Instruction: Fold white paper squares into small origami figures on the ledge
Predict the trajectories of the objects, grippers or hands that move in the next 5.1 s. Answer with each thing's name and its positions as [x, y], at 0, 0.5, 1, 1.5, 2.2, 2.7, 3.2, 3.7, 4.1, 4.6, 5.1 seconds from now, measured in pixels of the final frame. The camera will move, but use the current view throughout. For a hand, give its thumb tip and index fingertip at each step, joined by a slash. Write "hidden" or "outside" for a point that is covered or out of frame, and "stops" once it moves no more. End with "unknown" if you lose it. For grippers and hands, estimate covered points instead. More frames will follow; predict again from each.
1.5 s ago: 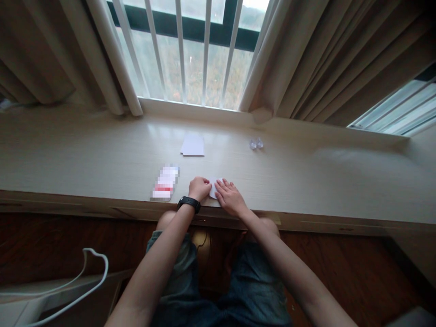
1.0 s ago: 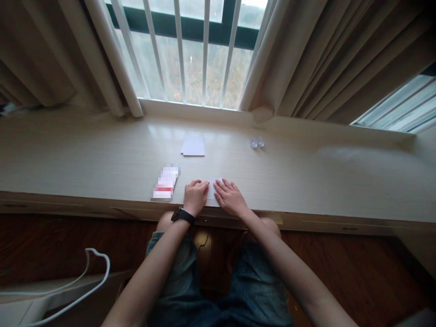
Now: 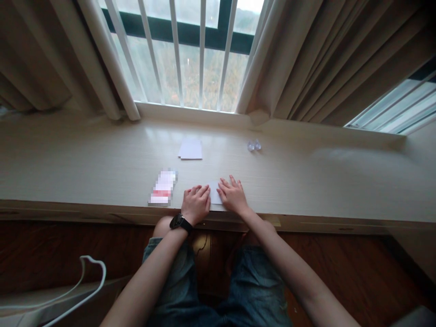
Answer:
left hand: [210, 197]/[213, 189] [210, 197]/[213, 189] [218, 188]/[220, 181] [217, 189]/[220, 181] [217, 188]/[220, 181] [218, 188]/[220, 181] [218, 188]/[220, 182] [216, 189]/[220, 181] [215, 188]/[219, 182] [214, 188]/[217, 184] [209, 185]/[211, 182]
right hand: [219, 191]/[216, 184] [222, 179]/[222, 173] [222, 178]/[224, 175] [221, 193]/[222, 195] [222, 204]/[225, 207] [223, 190]/[222, 191] [224, 180]/[223, 181] [221, 201]/[219, 201] [218, 205]/[217, 198] [221, 214]/[213, 208] [219, 215]/[211, 208]

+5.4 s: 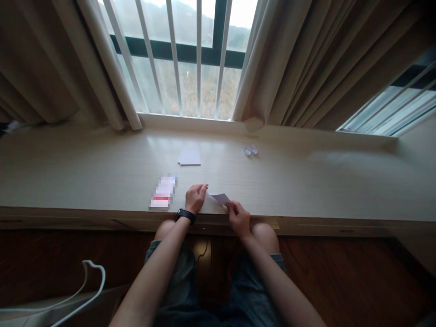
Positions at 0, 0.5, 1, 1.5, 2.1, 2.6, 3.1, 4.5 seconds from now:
white paper square: [217, 200] [224, 192] [221, 199] [220, 195] [218, 203] [213, 198] [214, 197] [215, 201]
left hand: [206, 185]/[209, 188] [213, 193]/[214, 183] [211, 190]/[211, 189] [210, 191]/[211, 185] [210, 192]/[213, 189] [209, 191]/[212, 189] [213, 192]/[212, 192] [214, 195]/[213, 189]
right hand: [229, 205]/[226, 202] [233, 199]/[232, 196] [231, 204]/[227, 201] [232, 200]/[229, 198] [228, 210]/[225, 200] [220, 201]/[217, 200] [218, 192]/[219, 196] [214, 193]/[216, 190]

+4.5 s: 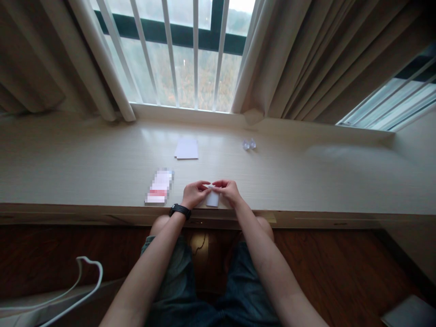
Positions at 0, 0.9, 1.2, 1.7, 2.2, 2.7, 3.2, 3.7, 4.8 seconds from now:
left hand: [211, 189]/[211, 184] [208, 185]/[208, 183] [208, 185]/[208, 183] [207, 186]/[207, 183] [205, 183]/[205, 181] [206, 184]/[206, 182] [206, 184]/[206, 182] [205, 183]/[204, 181] [207, 190]/[213, 187]
right hand: [212, 188]/[213, 185] [215, 183]/[216, 186] [215, 184]/[216, 188] [216, 184]/[217, 188] [213, 184]/[213, 189] [214, 185]/[214, 190] [212, 188]/[216, 194] [212, 188]/[214, 194] [211, 189]/[214, 191]

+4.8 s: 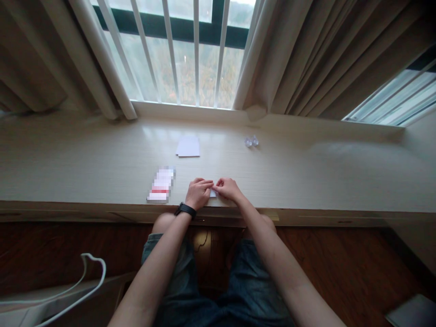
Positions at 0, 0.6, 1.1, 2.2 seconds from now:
right hand: [213, 186]/[216, 189] [217, 189]/[213, 187] [215, 200]/[215, 203] [222, 181]/[222, 180]

